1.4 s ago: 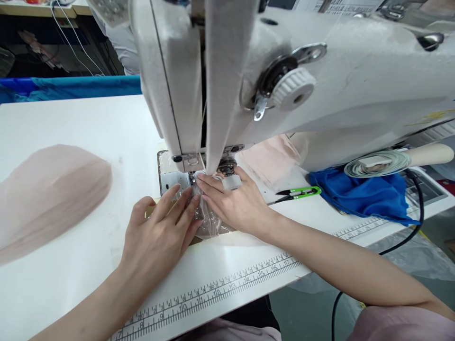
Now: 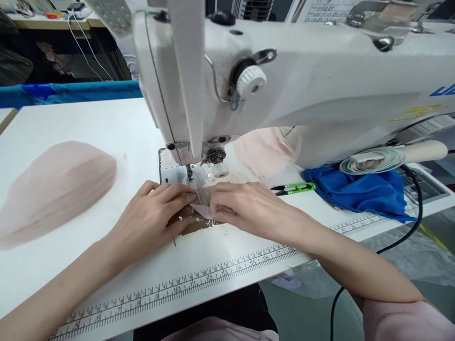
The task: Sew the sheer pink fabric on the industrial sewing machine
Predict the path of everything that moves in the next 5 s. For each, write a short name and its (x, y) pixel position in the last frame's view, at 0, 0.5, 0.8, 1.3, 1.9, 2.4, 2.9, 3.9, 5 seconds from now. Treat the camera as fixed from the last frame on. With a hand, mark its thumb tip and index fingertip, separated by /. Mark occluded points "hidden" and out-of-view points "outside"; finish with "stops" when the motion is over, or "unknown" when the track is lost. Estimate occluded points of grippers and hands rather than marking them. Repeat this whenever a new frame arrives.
sheer pink fabric piece: (203, 195) (197, 184) (199, 182) (199, 192) (200, 194) (198, 192) (197, 186) (194, 185) (192, 181)
left hand: (194, 215)/(198, 198) (189, 188)/(192, 189) (187, 185)/(193, 190) (190, 199)/(194, 205) (188, 204)/(199, 195) (188, 204)/(198, 195) (183, 194)/(197, 184) (186, 202)/(196, 190) (185, 195)/(194, 182)
right hand: (215, 211)/(221, 216) (206, 184)/(202, 184) (205, 180)/(199, 179) (206, 189)/(202, 191) (214, 200)/(211, 209) (213, 199)/(208, 209) (210, 192)/(203, 200) (206, 195)/(196, 191) (204, 190)/(196, 183)

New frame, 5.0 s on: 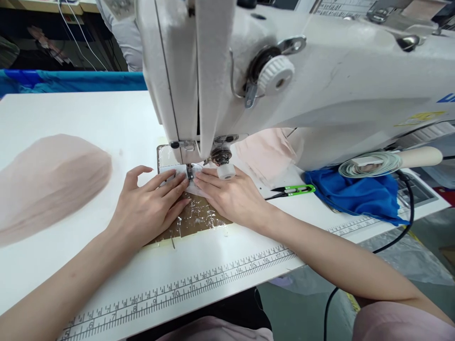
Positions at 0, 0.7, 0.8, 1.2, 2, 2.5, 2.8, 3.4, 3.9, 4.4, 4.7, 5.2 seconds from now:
sheer pink fabric piece: (192, 180) (195, 196) (198, 201) (190, 189) (190, 184) (189, 183) (188, 183) (188, 181) (185, 186) (186, 180) stops
left hand: (185, 195)/(194, 181) (169, 187)/(169, 177) (180, 198)/(186, 180) (177, 200)/(181, 182) (197, 207)/(196, 183) (197, 207)/(197, 181) (197, 207)/(197, 181) (181, 210)/(192, 205) (195, 200)/(191, 181) (192, 178)/(191, 180) (193, 183)/(190, 184) (186, 208)/(198, 194)
right hand: (205, 190)/(196, 182) (205, 182)/(213, 185) (215, 177)/(209, 176) (219, 183)/(204, 184) (214, 186)/(198, 180) (212, 186)/(199, 179) (212, 187)/(198, 179) (208, 189)/(193, 192) (198, 181)/(194, 182) (197, 174)/(196, 173) (197, 176)/(196, 175) (203, 196)/(199, 200)

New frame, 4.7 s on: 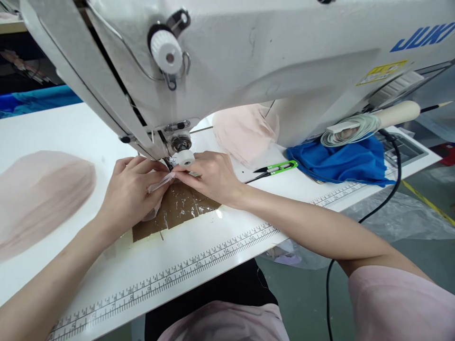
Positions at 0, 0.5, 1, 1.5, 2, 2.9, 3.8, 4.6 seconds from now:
sheer pink fabric piece: (163, 180) (164, 178) (164, 177) (162, 176) (160, 175) (159, 175) (157, 169) (142, 207)
left hand: (171, 178)/(171, 179) (167, 202)/(177, 188) (167, 202)/(177, 188) (165, 201)/(176, 186) (164, 200)/(175, 185) (165, 204)/(176, 195) (164, 192)/(169, 175) (125, 217)/(126, 229)
right hand: (172, 170)/(173, 170) (181, 188)/(180, 193) (181, 189)/(179, 193) (182, 187)/(178, 193) (181, 182)/(177, 189) (188, 182)/(176, 188) (188, 176)/(175, 176) (156, 233)/(136, 199)

